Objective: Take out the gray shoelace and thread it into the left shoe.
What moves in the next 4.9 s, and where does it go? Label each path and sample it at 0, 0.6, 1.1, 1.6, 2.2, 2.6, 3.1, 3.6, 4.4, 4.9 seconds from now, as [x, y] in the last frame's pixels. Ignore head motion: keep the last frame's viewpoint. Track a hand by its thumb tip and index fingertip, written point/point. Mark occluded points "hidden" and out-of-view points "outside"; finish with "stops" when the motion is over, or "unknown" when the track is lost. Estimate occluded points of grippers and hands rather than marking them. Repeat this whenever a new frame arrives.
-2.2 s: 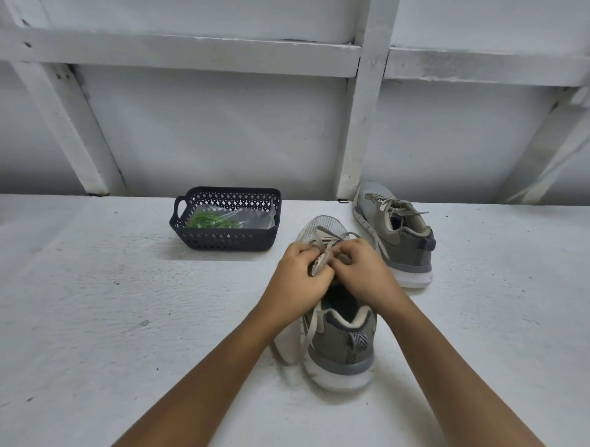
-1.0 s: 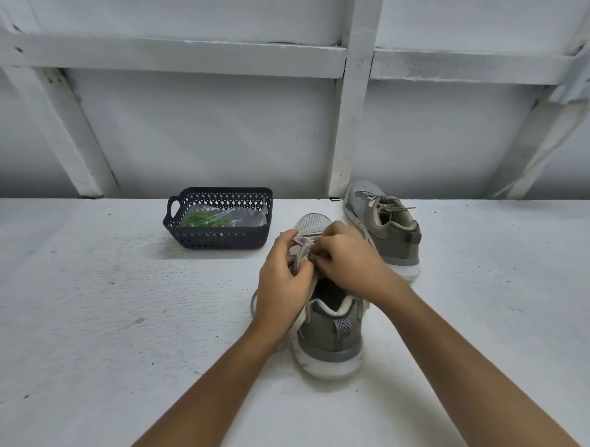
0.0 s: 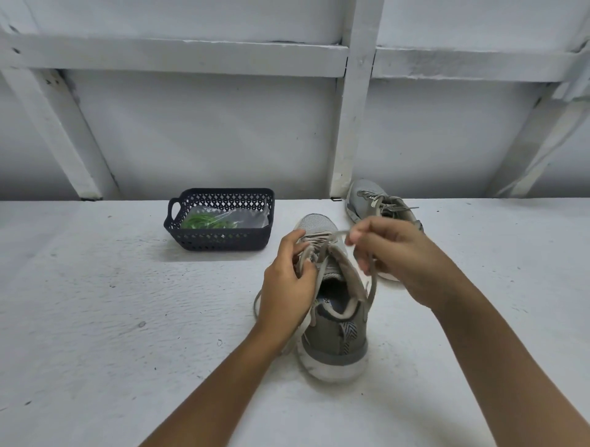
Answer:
gray shoelace: [330, 241] [324, 215] [327, 228] [330, 237] [331, 237] [331, 236] [330, 236] [330, 236] [321, 241] [313, 257]
left hand: [309, 257]/[307, 228] [336, 225]/[346, 243] [299, 184]/[313, 193] [352, 247]/[335, 261] [339, 256]/[339, 258] [335, 249]/[332, 249] [329, 249]/[326, 244] [332, 249]/[327, 246] [275, 216]/[284, 224] [268, 248]/[266, 248]
right hand: [347, 233]/[346, 247] [338, 181]/[320, 185] [341, 241]/[329, 248] [352, 236]/[348, 233] [347, 241]/[345, 237] [341, 245]/[343, 247] [338, 246]/[331, 244] [339, 246]/[342, 253] [334, 242]/[331, 252] [336, 242]/[333, 247]

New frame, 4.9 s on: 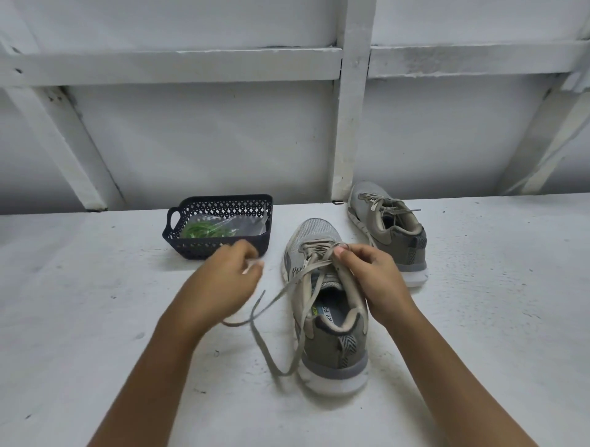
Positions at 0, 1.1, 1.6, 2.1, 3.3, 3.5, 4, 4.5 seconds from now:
gray shoelace: [309, 265] [323, 266] [322, 265] [311, 263] [312, 249] [310, 246] [307, 251] [305, 256]
left hand: [262, 257]/[262, 256] [331, 302]/[329, 305] [324, 289]/[315, 307] [296, 251]/[308, 249] [308, 242]/[319, 249] [311, 252]/[318, 260] [289, 246]/[298, 244] [294, 253]/[299, 253]
right hand: [333, 249]/[330, 253] [333, 251]/[331, 252] [334, 250]/[331, 255] [334, 250]/[331, 255] [312, 205]/[313, 212] [307, 208]/[307, 215] [319, 240]/[327, 249] [307, 263]/[316, 272]

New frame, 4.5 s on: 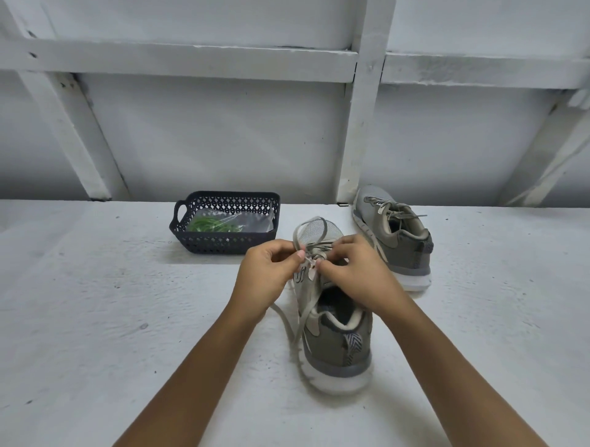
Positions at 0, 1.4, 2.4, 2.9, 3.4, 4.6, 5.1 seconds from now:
gray shoelace: [313, 254] [324, 252] [327, 256] [328, 265] [324, 264] [343, 235] [328, 241]
left hand: [303, 251]/[309, 251] [324, 260]/[318, 250] [316, 265]/[305, 244] [316, 265]/[308, 244] [315, 265]/[310, 244] [354, 243]/[362, 262] [317, 204]/[329, 214]
right hand: [315, 261]/[323, 271] [332, 256]/[334, 244] [366, 237]/[365, 249] [345, 267]/[346, 275] [338, 287]/[342, 295] [348, 197]/[344, 193] [344, 255]/[330, 258]

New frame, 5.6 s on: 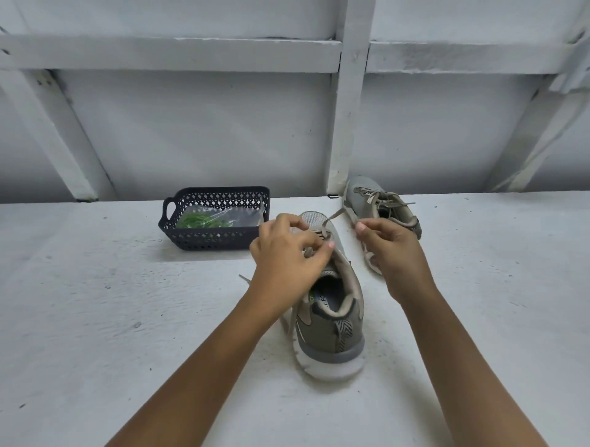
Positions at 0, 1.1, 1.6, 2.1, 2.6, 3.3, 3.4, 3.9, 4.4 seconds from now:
gray shoelace: [325, 230] [328, 240] [326, 238] [329, 239] [311, 260] [322, 245] [321, 245] [320, 249] [311, 252]
left hand: [332, 238]/[327, 247] [332, 256]/[333, 253] [335, 256]/[334, 253] [332, 254]/[326, 261] [253, 227]/[253, 238] [338, 269]/[339, 273] [337, 272]/[339, 273] [325, 261]/[317, 271] [301, 238]/[320, 237]
right hand: [355, 224]/[352, 225] [344, 248]/[345, 252] [347, 251]/[347, 253] [337, 248]/[347, 247] [339, 248]/[348, 236] [339, 249]/[346, 238] stops

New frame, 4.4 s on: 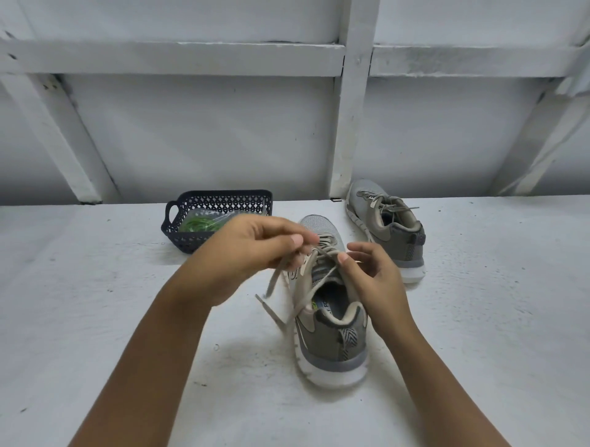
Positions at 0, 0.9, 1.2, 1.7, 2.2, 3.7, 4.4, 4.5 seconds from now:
gray shoelace: [313, 258] [313, 245] [313, 242] [300, 252] [305, 256] [310, 253] [319, 254] [322, 253]
left hand: [303, 244]/[322, 244] [310, 241]/[322, 255] [300, 259]/[310, 263] [285, 241]/[291, 243] [295, 260]/[301, 262] [309, 263]/[303, 274] [310, 271]/[298, 256] [310, 271]/[296, 252]
right hand: [338, 253]/[346, 246] [317, 200]/[313, 218] [337, 186]/[331, 200] [313, 242]/[321, 257] [311, 254]/[313, 270] [320, 265]/[310, 263] [354, 246]/[358, 251] [372, 234]/[381, 239]

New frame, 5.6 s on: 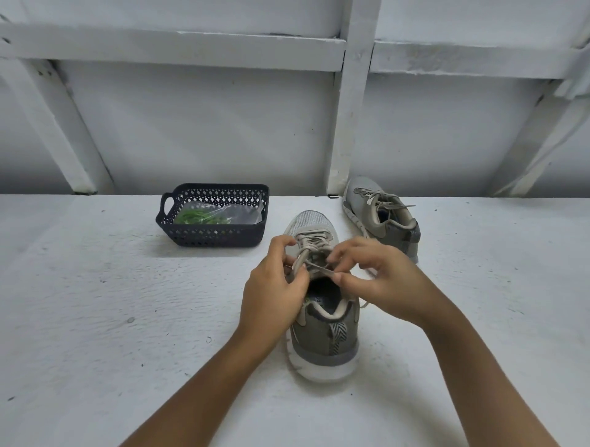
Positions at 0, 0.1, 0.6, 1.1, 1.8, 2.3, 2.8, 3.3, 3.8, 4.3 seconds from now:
gray shoelace: [315, 256] [315, 257] [328, 258] [319, 248] [314, 245] [309, 246] [317, 244] [328, 244] [315, 249] [316, 256]
left hand: [308, 262]/[300, 239] [306, 263]/[304, 240] [327, 278]/[316, 262] [325, 264]/[328, 267] [308, 252]/[314, 245] [306, 256]/[308, 254] [309, 258]/[311, 257] [309, 258]/[310, 254] [308, 259]/[310, 255] [295, 264]/[292, 263]
right hand: [330, 279]/[335, 287] [329, 285]/[335, 292] [342, 255]/[336, 259] [325, 269]/[321, 269] [318, 259]/[307, 255] [320, 259]/[320, 254] [334, 245]/[328, 243] [371, 196]/[354, 189] [327, 252]/[315, 236] [347, 254]/[342, 257]

